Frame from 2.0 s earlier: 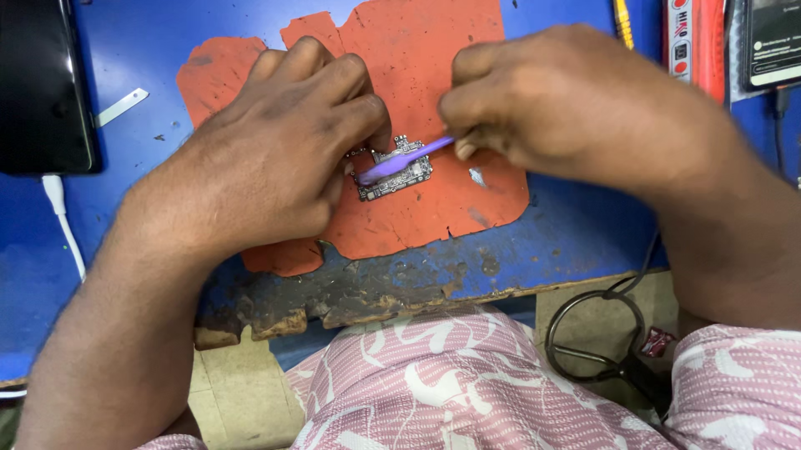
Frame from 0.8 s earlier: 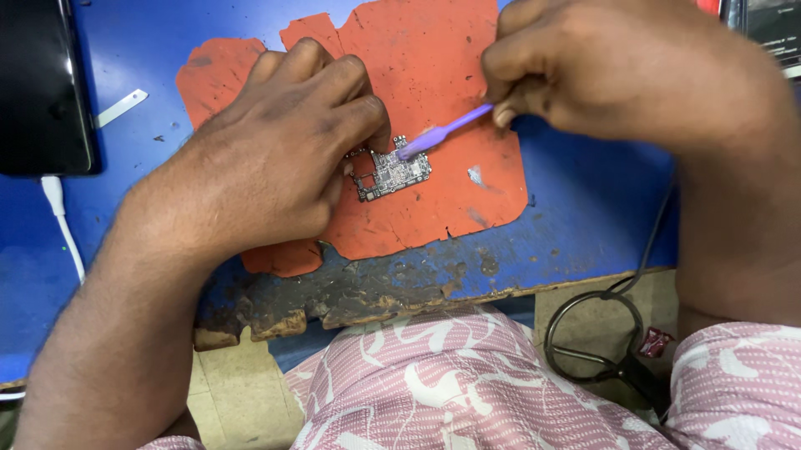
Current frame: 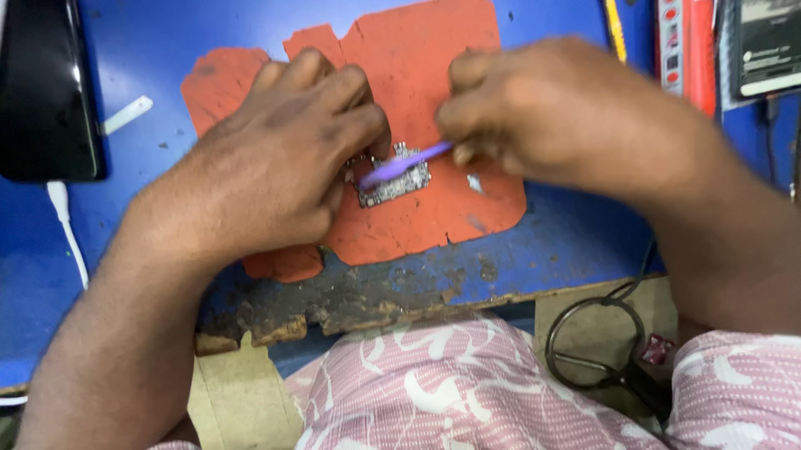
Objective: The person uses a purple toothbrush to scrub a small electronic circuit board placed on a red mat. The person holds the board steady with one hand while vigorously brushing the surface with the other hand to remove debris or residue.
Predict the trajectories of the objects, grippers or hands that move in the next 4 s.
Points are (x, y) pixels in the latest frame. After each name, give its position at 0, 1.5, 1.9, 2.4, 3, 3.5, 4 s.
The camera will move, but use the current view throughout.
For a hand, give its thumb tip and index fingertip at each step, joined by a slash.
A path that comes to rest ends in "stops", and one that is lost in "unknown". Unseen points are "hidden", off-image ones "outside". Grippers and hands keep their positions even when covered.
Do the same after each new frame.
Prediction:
purple toothbrush: (412, 161) (411, 169) (426, 157) (424, 149) (444, 139) (415, 152) (418, 158)
right hand: (490, 161)/(469, 147) (478, 166)/(474, 146) (491, 147)/(490, 130) (484, 144)/(475, 122) (503, 123)/(501, 113) (479, 150)/(472, 132) (484, 155)/(483, 137)

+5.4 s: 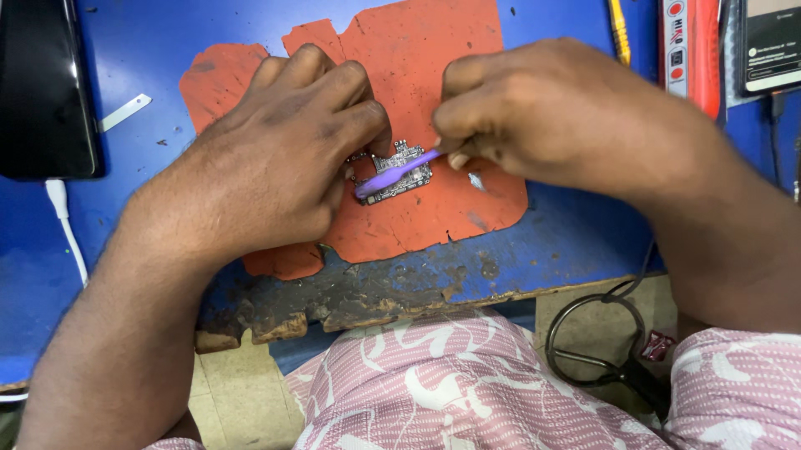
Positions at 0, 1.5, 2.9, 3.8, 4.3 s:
purple toothbrush: (404, 169) (423, 161) (416, 165) (436, 144) (408, 169)
right hand: (478, 163)/(471, 151) (490, 158)/(490, 138) (487, 166)/(480, 148) (492, 127)/(484, 116) (489, 169)/(477, 159)

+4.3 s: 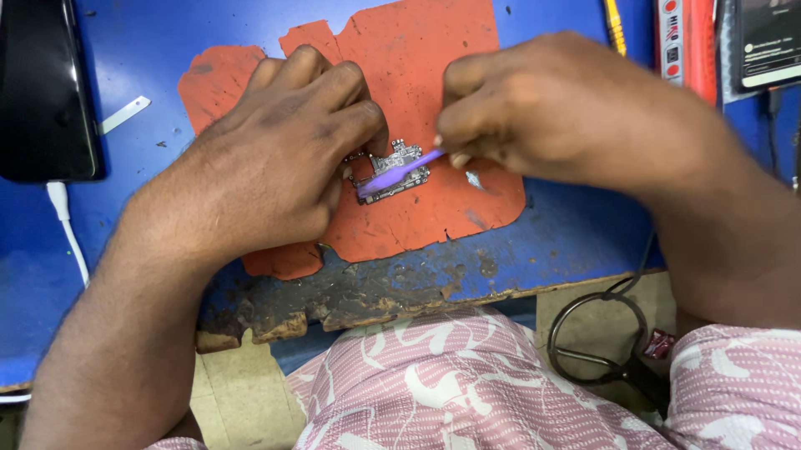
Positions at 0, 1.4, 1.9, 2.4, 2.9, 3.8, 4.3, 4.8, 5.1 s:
purple toothbrush: (407, 169) (397, 163) (443, 143) (413, 167) (425, 165) (411, 172) (430, 158) (424, 157) (443, 148)
right hand: (488, 168)/(475, 158) (474, 155)/(465, 148) (508, 129)/(494, 118) (491, 164)/(476, 151) (489, 158)/(482, 145) (491, 171)/(467, 157) (494, 140)/(483, 129) (484, 141)/(478, 125) (507, 123)/(490, 117)

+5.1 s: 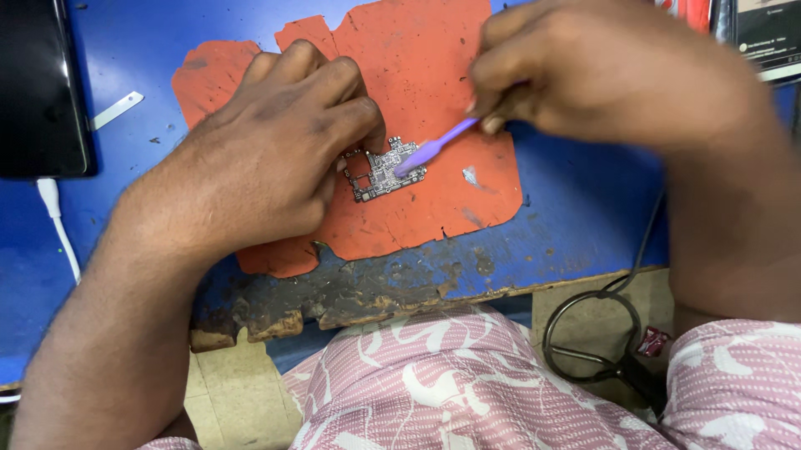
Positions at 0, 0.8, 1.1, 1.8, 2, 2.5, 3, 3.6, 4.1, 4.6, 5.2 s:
purple toothbrush: (441, 143) (406, 157) (422, 150) (423, 141) (431, 141) (423, 147) (393, 166) (411, 154) (411, 163) (435, 138) (419, 154)
right hand: (505, 118)/(488, 112) (479, 162)/(467, 141) (483, 151)/(469, 128) (478, 139)/(470, 117) (490, 139)/(481, 120) (486, 146)/(469, 132) (477, 165)/(457, 157) (482, 158)/(463, 141) (473, 166)/(458, 150) (492, 134)/(476, 111) (478, 158)/(460, 142)

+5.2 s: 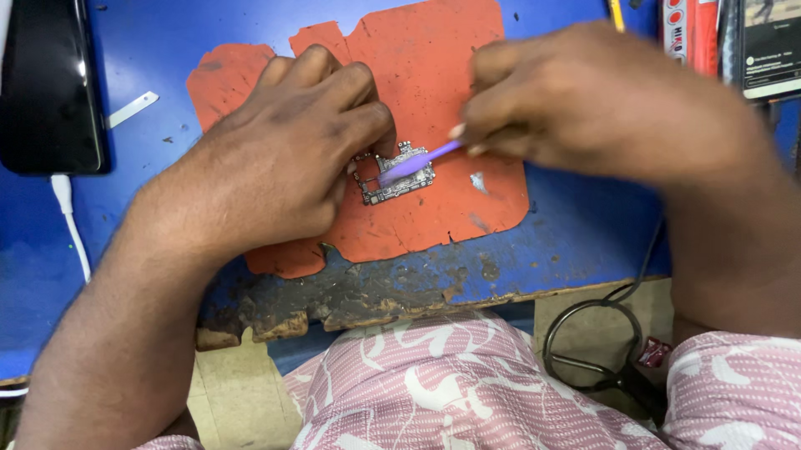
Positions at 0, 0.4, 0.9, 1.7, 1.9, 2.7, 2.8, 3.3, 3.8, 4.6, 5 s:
purple toothbrush: (428, 157) (440, 146) (415, 165) (413, 174) (435, 156) (407, 178) (412, 178) (437, 166) (416, 185) (440, 153) (434, 160)
right hand: (487, 163)/(469, 146) (498, 146)/(481, 129) (486, 168)/(467, 154) (490, 180)/(470, 163) (497, 153)/(485, 135) (487, 181)/(466, 172) (490, 180)/(463, 168) (490, 159)/(482, 138) (496, 183)/(482, 170) (502, 139)/(488, 128) (494, 146)/(485, 136)

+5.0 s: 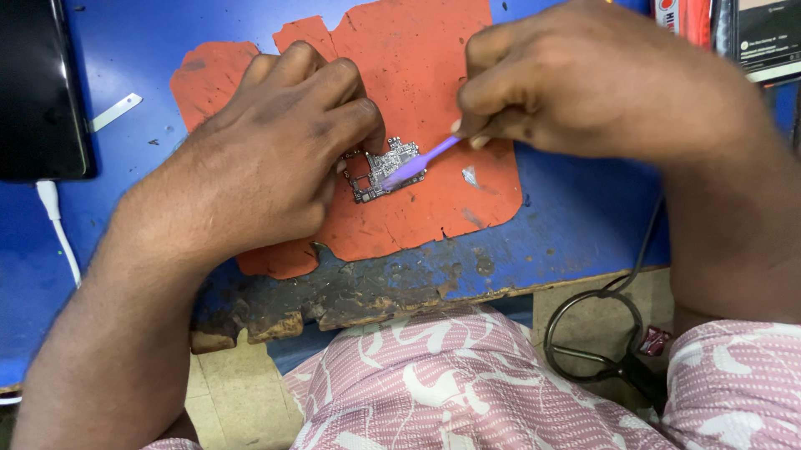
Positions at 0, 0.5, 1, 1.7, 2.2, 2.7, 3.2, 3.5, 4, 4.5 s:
purple toothbrush: (425, 159) (399, 181) (430, 152) (430, 147) (402, 170) (437, 148) (397, 166) (401, 166) (438, 151) (414, 168)
left hand: (325, 162)/(363, 142) (331, 166)/(366, 145) (326, 162)/(368, 146) (330, 165)/(370, 147) (330, 165)/(364, 150) (329, 163)/(369, 149) (333, 166)/(365, 148) (325, 170)/(369, 147) (345, 161)/(368, 153) (348, 167)/(363, 152)
right hand: (485, 144)/(476, 133) (478, 180)/(455, 168) (493, 132)/(478, 122) (488, 137)/(474, 120) (485, 171)/(461, 156) (495, 133)/(478, 116) (470, 162)/(468, 142) (483, 166)/(469, 151) (500, 128)/(491, 118) (487, 164)/(479, 152)

